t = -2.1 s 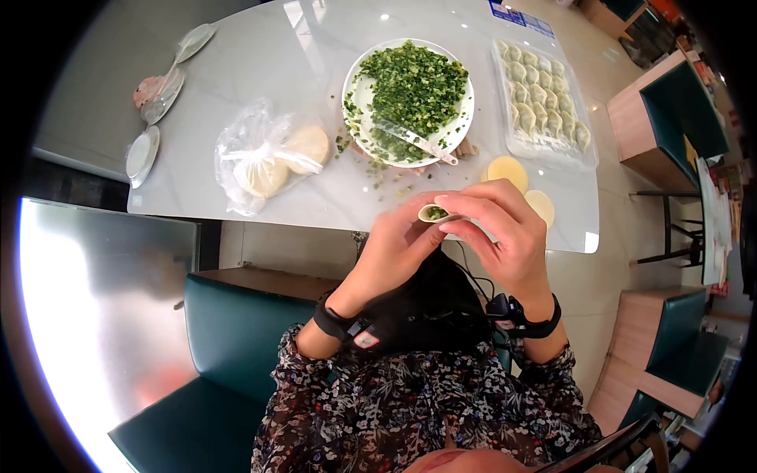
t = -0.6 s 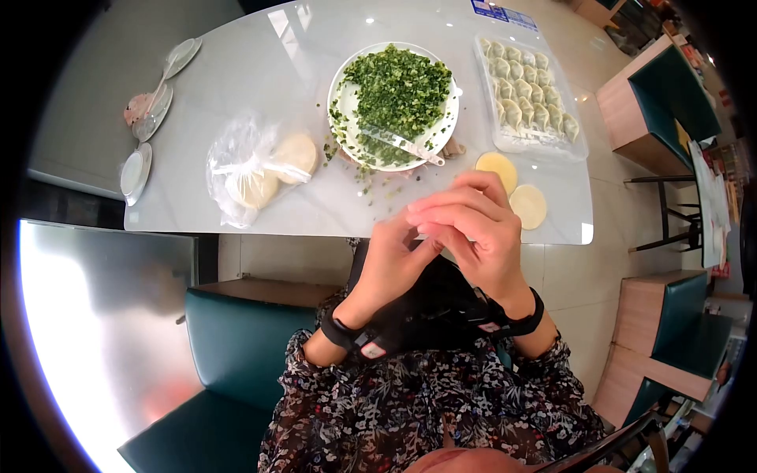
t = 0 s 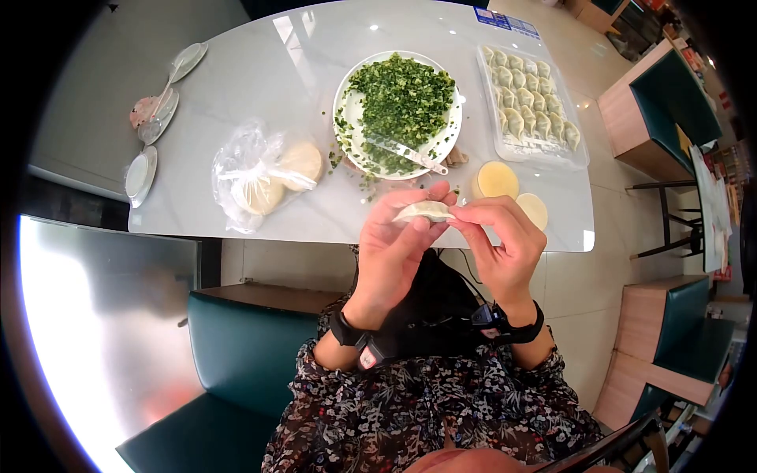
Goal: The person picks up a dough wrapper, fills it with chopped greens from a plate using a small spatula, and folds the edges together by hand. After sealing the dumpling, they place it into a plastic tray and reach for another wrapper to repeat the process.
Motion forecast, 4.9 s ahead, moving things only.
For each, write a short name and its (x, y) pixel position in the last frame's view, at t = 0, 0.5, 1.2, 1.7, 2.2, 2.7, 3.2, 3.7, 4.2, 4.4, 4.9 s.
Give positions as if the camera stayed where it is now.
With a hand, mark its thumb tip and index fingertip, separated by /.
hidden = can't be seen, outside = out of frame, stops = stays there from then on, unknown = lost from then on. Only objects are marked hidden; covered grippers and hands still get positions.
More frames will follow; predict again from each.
filled dumpling: (425, 213) (431, 221) (448, 215) (449, 241) (450, 248) (459, 210) (500, 215) (522, 133) (511, 144) stops
left hand: (419, 215)/(420, 184) (437, 228)/(435, 186) (428, 190)/(465, 201) (435, 206)/(465, 209) (442, 226)/(456, 218) (478, 207)/(484, 192) (507, 231)/(522, 178) (460, 198)/(463, 161) (446, 198)/(448, 174) (440, 204)/(448, 182) (467, 236)/(479, 221)
right hand: (454, 215)/(460, 202) (454, 214)/(457, 206) (476, 206)/(470, 166) (453, 200)/(418, 211) (455, 209)/(429, 220) (516, 187)/(507, 167) (523, 215)/(525, 207) (537, 128)/(541, 128) (522, 139)/(524, 141) (549, 160)/(552, 156) (529, 231)/(536, 222)

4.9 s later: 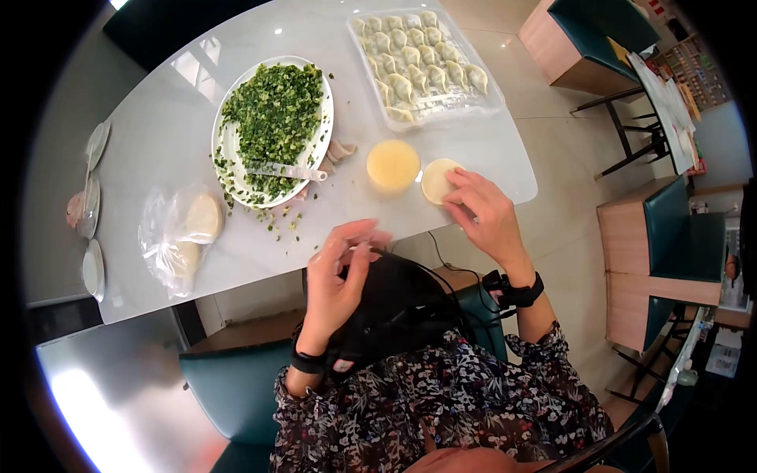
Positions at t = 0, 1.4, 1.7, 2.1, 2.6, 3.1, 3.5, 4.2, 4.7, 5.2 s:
round dough wrapper: (441, 181) (442, 191) (452, 188) (417, 192) (389, 163) (389, 163) (389, 162) (391, 162) (258, 254) (234, 258)
small metal spatula: (287, 171) (287, 171) (287, 171) (287, 171) (287, 171) (287, 171) (287, 171) (287, 171) (283, 170) (281, 139)
left hand: (365, 239)/(374, 219) (422, 233)/(429, 208) (419, 233)/(421, 216) (370, 234)/(369, 219) (344, 242)/(339, 226) (342, 244)/(341, 228) (341, 242)/(339, 228) (340, 230)/(334, 205) (234, 275)/(236, 273) (206, 274)/(215, 247)
right hand: (450, 202)/(454, 190) (460, 181)/(460, 175) (470, 185)/(470, 179) (429, 164)/(428, 157) (391, 195)/(383, 155) (396, 193)/(386, 156) (404, 173)/(386, 150) (422, 141)/(401, 147) (314, 170)/(323, 155) (282, 139)/(277, 137)

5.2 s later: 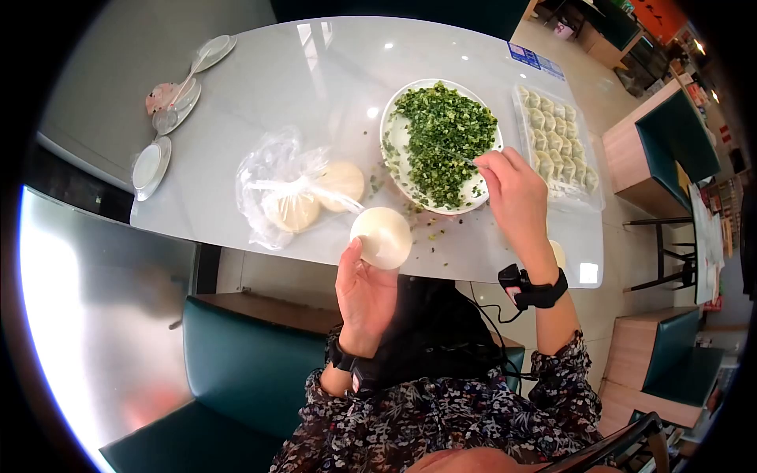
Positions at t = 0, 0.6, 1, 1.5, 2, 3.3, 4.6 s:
round dough wrapper: (381, 238) (399, 205) (400, 204) (400, 207) (398, 208) (394, 214) (409, 225)
small metal spatula: (466, 162) (464, 200) (441, 216) (457, 214) (431, 223) (430, 223) (453, 216)
left hand: (351, 240)/(369, 219) (385, 205)/(388, 183) (386, 201)/(387, 175) (384, 203)/(389, 178) (383, 205)/(386, 177) (372, 211)/(384, 185) (382, 216)/(410, 195)
right hand: (483, 166)/(484, 162) (479, 201)/(476, 197) (467, 229)/(463, 219) (474, 223)/(472, 217) (459, 248)/(447, 233) (462, 244)/(446, 227) (486, 217)/(482, 211)

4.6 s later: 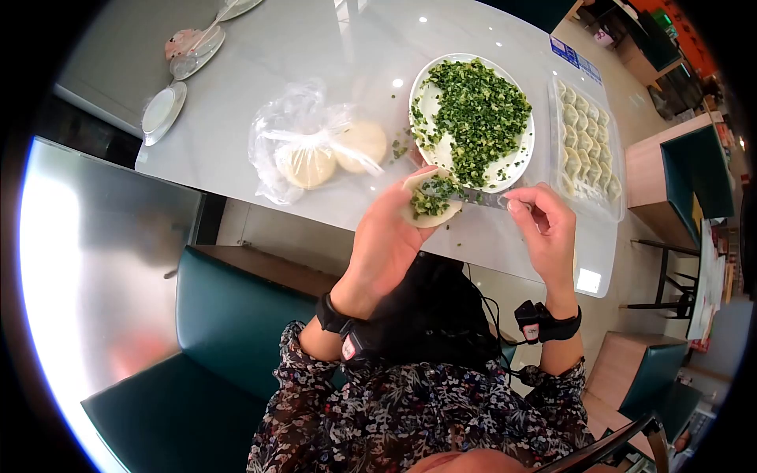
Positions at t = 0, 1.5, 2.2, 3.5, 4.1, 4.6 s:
round dough wrapper: (432, 197) (443, 197) (443, 194) (484, 237) (485, 245) (494, 248)
small metal spatula: (475, 196) (486, 192) (476, 164) stops
left hand: (405, 183)/(436, 165) (412, 169)/(457, 168) (410, 167)/(453, 165) (493, 245)/(500, 212) (492, 254)/(510, 217) (494, 253)/(510, 198)
right hand: (513, 202)/(510, 196) (528, 193)/(523, 189) (505, 188)/(505, 176) (511, 242)/(517, 232) stops

